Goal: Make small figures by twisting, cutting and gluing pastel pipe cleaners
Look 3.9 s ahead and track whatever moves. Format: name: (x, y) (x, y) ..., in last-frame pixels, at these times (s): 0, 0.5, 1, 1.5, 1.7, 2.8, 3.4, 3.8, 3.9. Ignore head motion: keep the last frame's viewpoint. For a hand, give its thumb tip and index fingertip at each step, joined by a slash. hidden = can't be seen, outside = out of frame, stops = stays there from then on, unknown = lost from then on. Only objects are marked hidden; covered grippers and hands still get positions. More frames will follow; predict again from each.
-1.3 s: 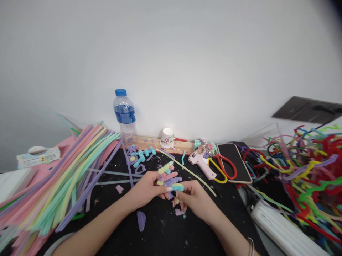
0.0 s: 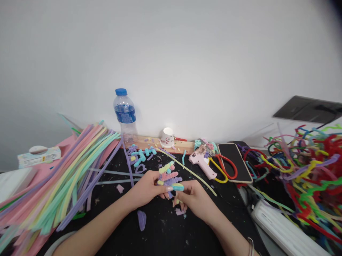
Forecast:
left hand: (174, 188)/(171, 189) (173, 184)/(172, 184) (175, 186)/(170, 187) (174, 185)/(171, 186) (172, 185)/(171, 183) (173, 185)/(170, 187) (173, 185)/(170, 187) (172, 181)/(171, 180) (172, 182)/(170, 183)
right hand: (172, 194)/(169, 199) (174, 188)/(175, 193) (173, 190)/(172, 198) (173, 189)/(174, 197) (174, 188)/(175, 194) (173, 189)/(173, 197) (173, 190)/(173, 198) (173, 185)/(172, 195) (173, 185)/(171, 196)

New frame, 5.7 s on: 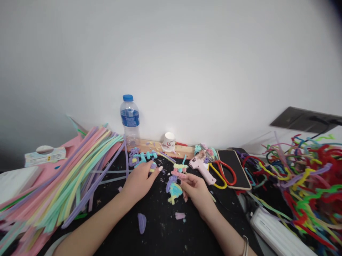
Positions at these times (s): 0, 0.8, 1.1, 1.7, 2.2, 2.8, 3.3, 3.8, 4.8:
multicolored pastel pipe cleaner figure: (176, 183) (162, 177) (162, 177) (162, 177) (162, 177) (161, 177) (155, 176) (146, 159) (150, 160)
small purple and yellow pipe cleaner piece: (153, 168) (150, 162) (150, 176) (150, 176) (150, 176) (150, 176) (147, 174) (140, 159) (140, 159)
translucent glue stick: (113, 180) (113, 180) (113, 180) (113, 180) (113, 180) (140, 169) (129, 176) (122, 168) (118, 173)
translucent glue stick: (114, 171) (114, 171) (114, 171) (114, 171) (114, 171) (141, 168) (131, 175) (118, 167) (118, 185)
purple pipe cleaner: (127, 161) (127, 161) (127, 161) (127, 161) (118, 175) (102, 201) (91, 202) (91, 199) (92, 196)
turquoise and purple pipe cleaner figure: (144, 157) (144, 157) (144, 157) (144, 157) (138, 154) (133, 151) stops
left hand: (159, 167)/(156, 168) (153, 163)/(149, 166) (145, 156)/(141, 160) (146, 160)/(151, 150) unknown
right hand: (178, 180)/(177, 182) (179, 159)/(180, 165) (181, 160)/(180, 167) (182, 160)/(181, 168) (179, 161)/(178, 168) (167, 176)/(166, 167) (156, 181)/(156, 167) (155, 156)/(153, 151) (181, 166)/(179, 159)

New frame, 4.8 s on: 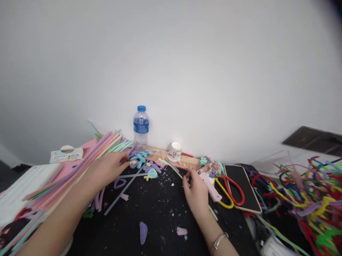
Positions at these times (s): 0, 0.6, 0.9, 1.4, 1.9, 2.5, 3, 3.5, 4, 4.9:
pale yellow pipe cleaner: (181, 176) (185, 170) (170, 182) (174, 186) (189, 193) (184, 197) (181, 198) (180, 201) (179, 201) (188, 191)
right hand: (186, 177)/(184, 171) (188, 175)/(184, 172) (176, 189)/(170, 183) (186, 191)/(182, 189) (186, 191)/(182, 191) (180, 197)/(179, 197) (182, 194)/(182, 196) (180, 198)/(180, 199) (179, 199)/(178, 199) (190, 187)/(190, 191)

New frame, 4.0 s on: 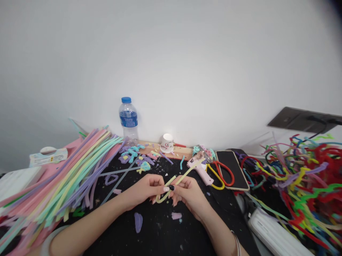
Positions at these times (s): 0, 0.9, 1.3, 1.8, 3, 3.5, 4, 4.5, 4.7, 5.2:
pale yellow pipe cleaner: (172, 188) (180, 178) (180, 177) (182, 177) (175, 185) (170, 184) (168, 186) stops
left hand: (169, 188)/(161, 193) (166, 185)/(172, 177) (164, 185)/(167, 181) (161, 179)/(165, 179) (168, 180)/(168, 181) (163, 171)/(163, 176) (163, 172)/(166, 169) (163, 174)/(166, 169) (163, 174)/(163, 175) (166, 178)/(169, 175)
right hand: (171, 187)/(171, 187) (182, 174)/(182, 178) (179, 175)/(181, 180) (178, 176)/(178, 176) (169, 181)/(171, 189) (169, 181)/(171, 189) (166, 184)/(167, 191) (167, 186)/(169, 193) stops

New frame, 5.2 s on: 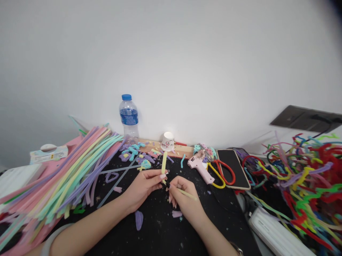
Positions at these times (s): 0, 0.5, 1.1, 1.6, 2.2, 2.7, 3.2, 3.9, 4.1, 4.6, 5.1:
pale yellow pipe cleaner: (167, 184) (166, 183) (171, 185) (174, 185) (176, 192) (174, 175) (167, 172) (175, 189) (173, 184) (169, 171) (171, 179)
left hand: (167, 176)/(169, 173) (165, 175)/(162, 175) (166, 185)/(169, 191) (169, 187)/(169, 187) (167, 190)/(170, 191) (164, 176)/(163, 171) (158, 172)/(160, 170) (164, 188)/(166, 183) (163, 181)/(163, 175) (160, 171)/(159, 166) (164, 178)/(165, 176)
right hand: (169, 185)/(171, 192) (170, 183)/(177, 194) (176, 184)/(173, 188) (178, 179)/(177, 184) (175, 183)/(178, 185) (177, 178)/(180, 182) (177, 183)/(170, 182) (180, 177)/(180, 179) (179, 176)/(180, 183) (179, 180)/(173, 170) (183, 175)/(179, 179)

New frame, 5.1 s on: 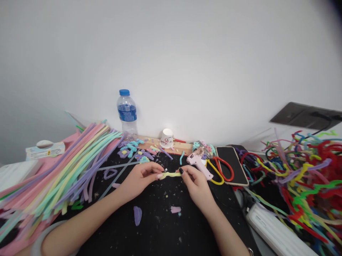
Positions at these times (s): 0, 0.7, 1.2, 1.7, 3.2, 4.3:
pale yellow pipe cleaner: (170, 175) (166, 164) (171, 188) (171, 189) (172, 188) (168, 174)
left hand: (162, 174)/(164, 173) (158, 167)/(156, 164) (167, 188)/(165, 188) (167, 191)/(165, 186) (167, 189)/(166, 198) (162, 174)/(166, 176)
right hand: (182, 171)/(178, 176) (181, 171)/(181, 171) (170, 188)/(169, 187) (172, 185)/(173, 191) (168, 183)/(171, 188) (171, 181)/(166, 187)

